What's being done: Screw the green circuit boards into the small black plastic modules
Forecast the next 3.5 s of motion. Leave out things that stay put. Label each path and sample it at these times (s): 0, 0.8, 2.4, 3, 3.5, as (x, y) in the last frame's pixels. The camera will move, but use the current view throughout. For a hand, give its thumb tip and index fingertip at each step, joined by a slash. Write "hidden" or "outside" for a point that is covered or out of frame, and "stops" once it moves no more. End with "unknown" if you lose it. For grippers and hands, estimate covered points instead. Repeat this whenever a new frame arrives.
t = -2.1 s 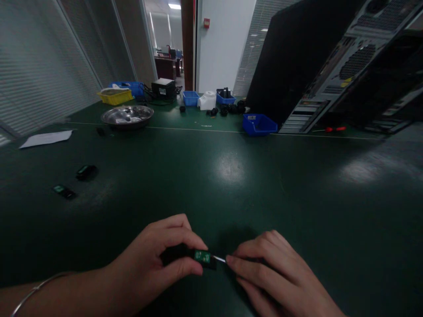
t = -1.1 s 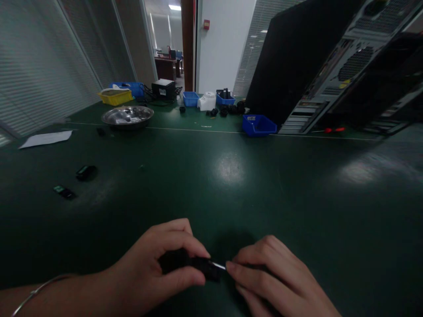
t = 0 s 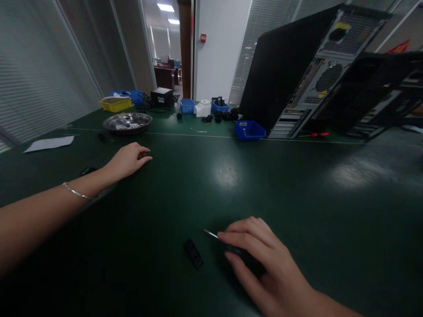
green-handled screwdriver: (231, 246) (233, 236) (238, 233) stops
small green circuit board: hidden (207, 248) hidden outside (210, 301)
small black plastic module: (194, 254) (194, 254) (194, 254) (198, 277) (202, 294)
left hand: (144, 147)/(150, 152) (201, 245)/(205, 247) (202, 313)/outside (194, 291)/(218, 266) outside/(222, 273)
right hand: (233, 252)/(217, 240) (239, 256)/(223, 250) unknown

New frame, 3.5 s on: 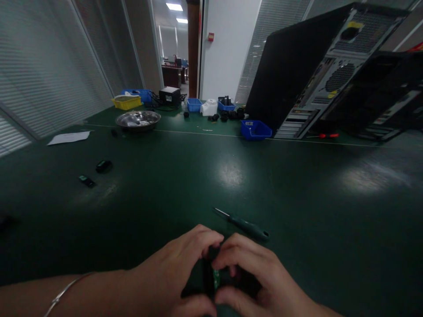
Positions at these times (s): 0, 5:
small green circuit board: (216, 277) (218, 265)
small black plastic module: (208, 275) (215, 267)
left hand: (208, 311)/(226, 257) (209, 267)/(221, 260)
right hand: (214, 298)/(213, 277) (247, 297)/(231, 290)

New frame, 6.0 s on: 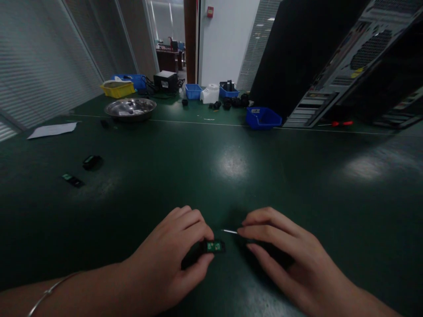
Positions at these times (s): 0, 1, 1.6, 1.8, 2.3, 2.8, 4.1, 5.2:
green-handled screwdriver: (251, 240) (260, 247) (258, 253) (258, 252) (255, 257) (253, 257) (258, 257) (257, 259)
small black plastic module: (212, 247) (212, 248) (213, 247) (213, 248) (211, 256) stops
left hand: (207, 251)/(215, 250) (206, 253)/(214, 252) (206, 253)/(214, 252) (206, 253)/(214, 252) (210, 262)/(219, 256) (211, 264)/(221, 259) (214, 260)/(227, 257) (211, 267)/(225, 264)
right hand: (255, 246)/(235, 239) (252, 253)/(247, 256) (250, 256)/(245, 259) (248, 254)/(244, 258) (247, 260)/(242, 263) (246, 260)/(231, 258) (248, 262)/(232, 260) (245, 265)/(230, 263)

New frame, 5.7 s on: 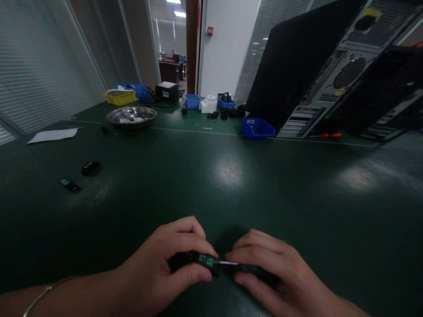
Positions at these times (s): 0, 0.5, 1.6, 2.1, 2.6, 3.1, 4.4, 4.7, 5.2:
green-handled screwdriver: (248, 269) (244, 268) (230, 260) (229, 259) (245, 249) (249, 246) (246, 258) (248, 268) (250, 271)
small green circuit board: (206, 260) (206, 257) (205, 248) (204, 245) (206, 258) (213, 268) (207, 259) (205, 257) (206, 264)
small black plastic module: (206, 264) (209, 264) (210, 256) (210, 254) (201, 261) (211, 271) (206, 260) (205, 259) (206, 265)
left hand: (208, 273)/(221, 272) (210, 271)/(218, 275) (208, 258)/(213, 270) (208, 255)/(212, 268) (200, 267)/(214, 260) (187, 270)/(227, 260) (198, 271)/(214, 261) (199, 261)/(216, 259) (199, 270)/(214, 266)
right hand: (238, 278)/(225, 273) (239, 271)/(223, 264) (237, 262)/(214, 244) (235, 259)/(215, 245) (247, 252)/(225, 234) (249, 252)/(230, 235) (242, 260)/(221, 251) (243, 267)/(219, 261) (241, 270)/(219, 266)

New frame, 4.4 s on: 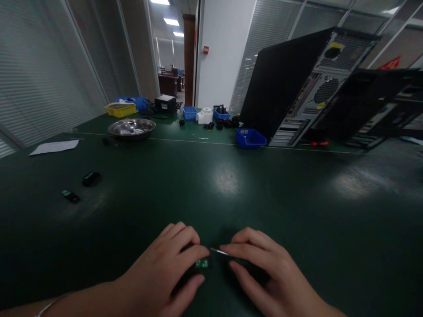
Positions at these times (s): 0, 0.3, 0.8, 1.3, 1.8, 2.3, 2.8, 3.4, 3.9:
green-handled screwdriver: (238, 260) (239, 270) (241, 272) (237, 273) (229, 271) (235, 275) (242, 250) (240, 247) (240, 247)
small green circuit board: (202, 263) (201, 261) (202, 268) (202, 265) (201, 264) (202, 265) (216, 299) (216, 299) (219, 289)
left hand: (194, 276)/(210, 266) (195, 266)/(211, 264) (195, 274)/(209, 270) (199, 273)/(211, 275) (202, 271)/(213, 276) (196, 270)/(214, 264) (187, 277)/(217, 254) (198, 283)/(212, 261) (196, 274)/(212, 262)
right hand: (234, 262)/(215, 255) (236, 270)/(214, 264) (234, 273)/(214, 270) (234, 270)/(211, 262) (235, 271)/(216, 262) (232, 274)/(210, 268) (239, 254)/(222, 242) outside/(224, 299) (232, 282)/(222, 293)

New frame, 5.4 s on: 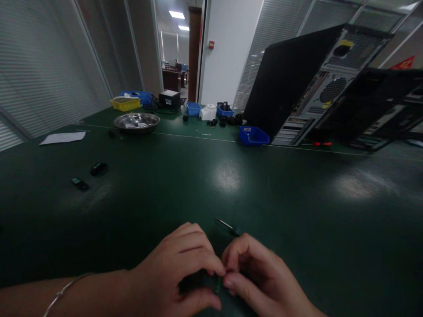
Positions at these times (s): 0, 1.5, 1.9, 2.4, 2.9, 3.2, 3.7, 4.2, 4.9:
green-handled screwdriver: (237, 232) (237, 232) (237, 232) (237, 232) (237, 232) (237, 232) (237, 232) (245, 238) (244, 244)
small green circuit board: (219, 284) (216, 275) (214, 272) (214, 274) (215, 276) hidden hidden hidden (219, 286)
small black plastic module: hidden (210, 272) (210, 272) (210, 273) (210, 271) (212, 273) (217, 278) (222, 284) (219, 284)
left hand: (224, 298)/(228, 285) (204, 275)/(214, 272) (203, 278)/(219, 261) (204, 276)/(219, 259) (203, 273)/(217, 259) (210, 283)/(217, 294) (223, 300)/(226, 300) (221, 303)/(238, 303) (210, 284)/(226, 296)
right hand: (221, 276)/(230, 277) (225, 288)/(208, 271) (221, 286)/(210, 274) (225, 286)/(209, 275) (222, 283)/(207, 279) (221, 283)/(209, 280) (234, 280)/(219, 260) (242, 243)/(229, 235) (238, 247)/(226, 232)

